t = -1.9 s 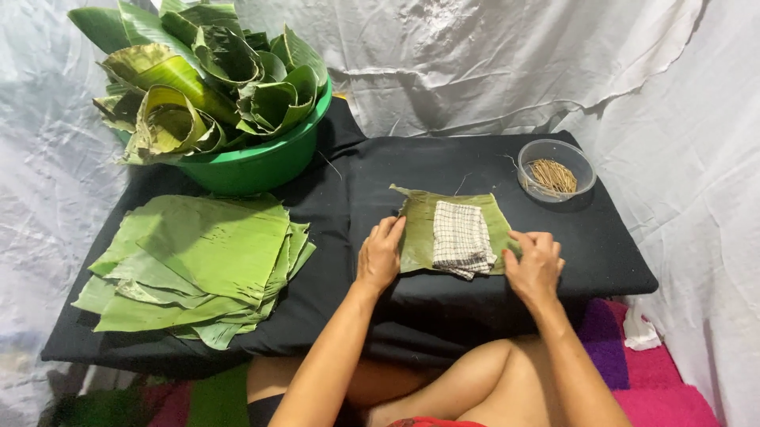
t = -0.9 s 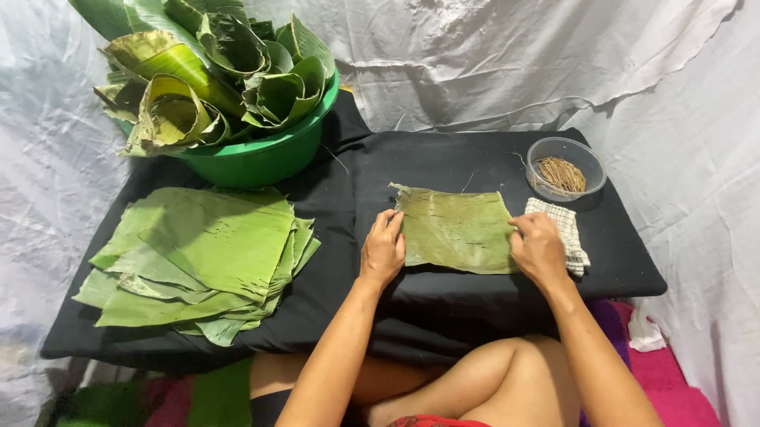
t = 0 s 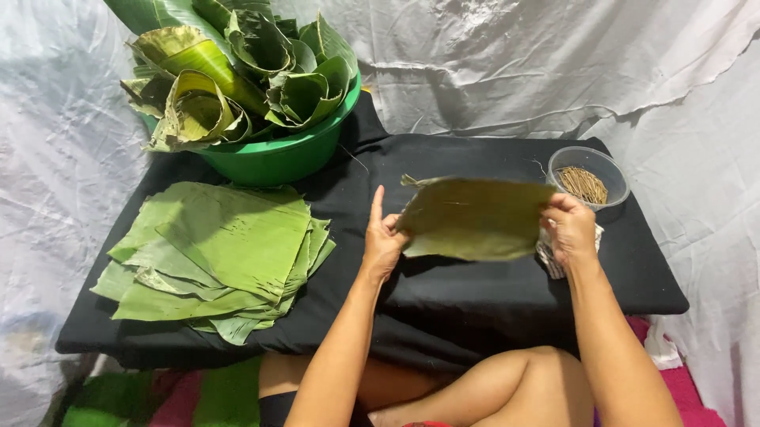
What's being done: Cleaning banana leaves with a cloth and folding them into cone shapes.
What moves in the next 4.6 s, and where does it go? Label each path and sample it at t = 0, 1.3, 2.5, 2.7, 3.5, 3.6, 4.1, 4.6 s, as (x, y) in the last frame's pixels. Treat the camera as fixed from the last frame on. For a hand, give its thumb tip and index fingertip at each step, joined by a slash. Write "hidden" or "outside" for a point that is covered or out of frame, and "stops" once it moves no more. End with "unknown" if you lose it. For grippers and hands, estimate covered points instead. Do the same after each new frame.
green banana leaf piece: (475, 219) (451, 249) (464, 254) stops
white checkered cloth: (558, 251) (558, 251) (567, 214) (494, 216) (504, 227) (481, 229) (500, 230) (518, 243)
left hand: (411, 235)/(378, 189) (372, 205)/(411, 208) (395, 230)/(402, 207) (395, 231)/(402, 206) (394, 229)/(404, 209) (393, 230)/(405, 210) stops
right hand: (542, 213)/(545, 198) (520, 236)/(522, 226) (577, 238)/(554, 216) (518, 243)/(488, 227) (485, 244)/(475, 226) (465, 248)/(451, 232) (482, 252)/(472, 231) (503, 265)/(493, 243)

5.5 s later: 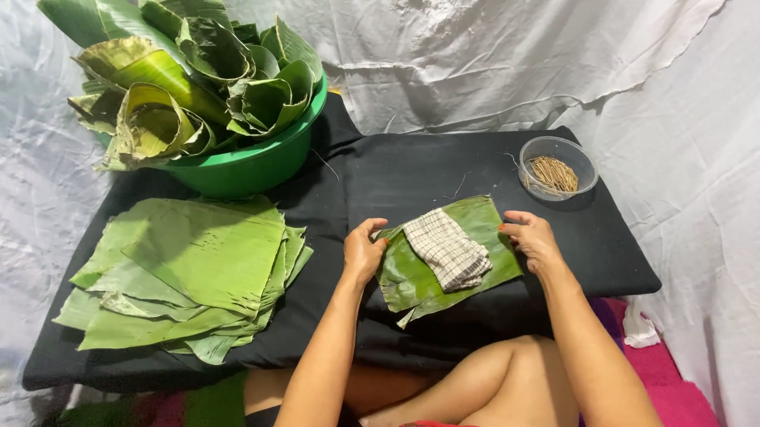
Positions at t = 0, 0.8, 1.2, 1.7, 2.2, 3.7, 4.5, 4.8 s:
green banana leaf piece: (449, 255) (442, 253) (441, 257) (445, 257) (446, 257) (437, 261) (439, 250) (453, 224)
white checkered cloth: (446, 249) (458, 247) (478, 242) (435, 256) (446, 260) (452, 232) (540, 233) (540, 233)
left hand: (385, 243)/(388, 223) (477, 270)/(461, 243) (487, 267)/(486, 235) (444, 284)/(443, 249) (446, 290)/(447, 255) (383, 245)/(380, 219) (383, 240)/(380, 216) (383, 231)/(381, 227)
right hand: (498, 231)/(506, 216) (508, 235)/(504, 223) (509, 237)/(503, 223) (507, 238)/(502, 225) (506, 237)/(503, 224) (453, 252)/(448, 229) (492, 227)/(499, 208) (515, 208)/(522, 205)

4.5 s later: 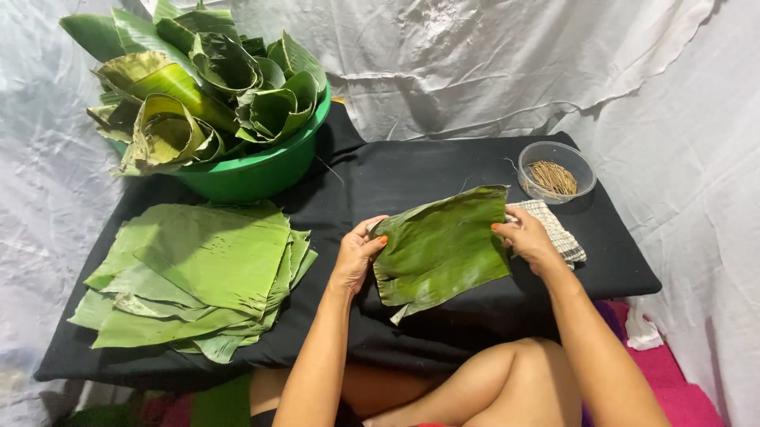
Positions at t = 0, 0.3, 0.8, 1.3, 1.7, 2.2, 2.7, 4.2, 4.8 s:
green banana leaf piece: (442, 249) (456, 223) (437, 237) (432, 237) (427, 250) (434, 271) (428, 263) (429, 274) (433, 268)
left hand: (387, 240)/(384, 216) (387, 230)/(385, 226) (382, 233)/(358, 212) (399, 247)/(366, 216) (391, 244)/(384, 225) (396, 250)/(410, 229) (390, 244)/(407, 225) (390, 241)/(402, 232) (391, 250)/(408, 235)
right hand: (494, 226)/(501, 208) (515, 207)/(523, 204) (493, 251)/(485, 242) (482, 241)/(489, 220) (466, 267)/(469, 259) (474, 230)/(475, 219) (443, 243)/(442, 240) (470, 262)/(469, 270) (478, 253)/(476, 273)

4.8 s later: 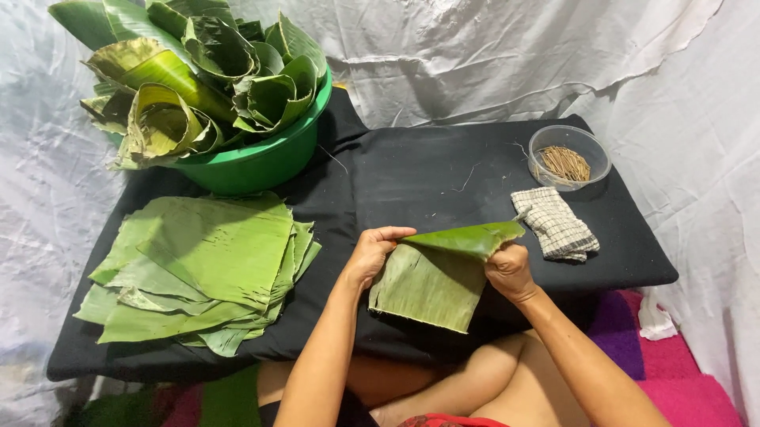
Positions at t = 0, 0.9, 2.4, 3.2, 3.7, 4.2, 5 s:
green banana leaf piece: (439, 266) (440, 259) (449, 259) (446, 213) (470, 205) (472, 228) (469, 216)
left hand: (396, 247)/(414, 232) (399, 243)/(403, 222) (419, 261)/(428, 245) (428, 254)/(423, 215) (460, 243)/(474, 218) (461, 216)/(451, 214) (465, 220)/(454, 212)
right hand: (487, 250)/(485, 270) (471, 253)/(481, 226) (470, 248)/(462, 234) (461, 216)/(492, 189) (476, 221)/(486, 192) (464, 259)/(477, 212) (471, 255)/(484, 220)

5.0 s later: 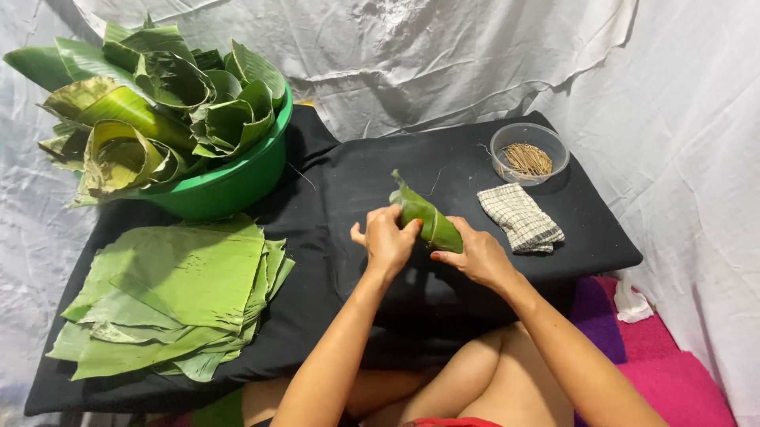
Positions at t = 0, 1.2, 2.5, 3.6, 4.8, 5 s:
green banana leaf piece: (427, 219) (465, 195) (466, 166) (460, 165) (463, 180) (460, 178)
thin wooden toothpick: hidden hidden hidden (475, 169) (467, 188) (461, 188)
left hand: (424, 223)/(413, 217) (465, 199)/(463, 184) (464, 172)/(465, 161) (469, 173)/(464, 157) (455, 184)/(449, 169) (454, 189)/(446, 166)
right hand: (433, 257)/(444, 222) (491, 196)/(495, 183) (521, 181)/(524, 181) (485, 174)/(481, 169) (466, 188)/(469, 182) (460, 187)/(464, 183)

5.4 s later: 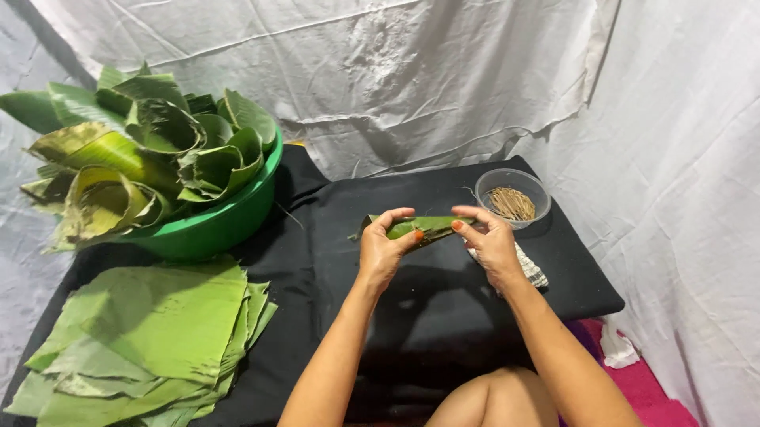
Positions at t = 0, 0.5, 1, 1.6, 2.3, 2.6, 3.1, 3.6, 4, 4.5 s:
green banana leaf piece: (420, 228) (381, 237) (349, 264) (342, 278) (339, 278) (351, 260) (340, 281) (299, 221) (276, 146) (234, 117)
thin wooden toothpick: (425, 234) (383, 243) hidden hidden hidden hidden (328, 299) (268, 224) (234, 143) hidden
left hand: (423, 239)/(414, 210) (359, 245)/(328, 209) (330, 274)/(326, 262) (322, 274)/(313, 236) (322, 265)/(334, 246) (346, 308)/(334, 261) (290, 305)/(302, 296) (227, 222)/(209, 214) (220, 137)/(217, 124) (179, 114)/(190, 106)
right hand: (452, 224)/(455, 210) (437, 257)/(438, 239) (388, 302)/(388, 281) (352, 300)/(356, 287) (366, 276)/(373, 266) (378, 243)/(384, 241) (373, 259)/(366, 246) (348, 215)/(338, 204) (320, 149)/(313, 133) (278, 113)/(269, 102)

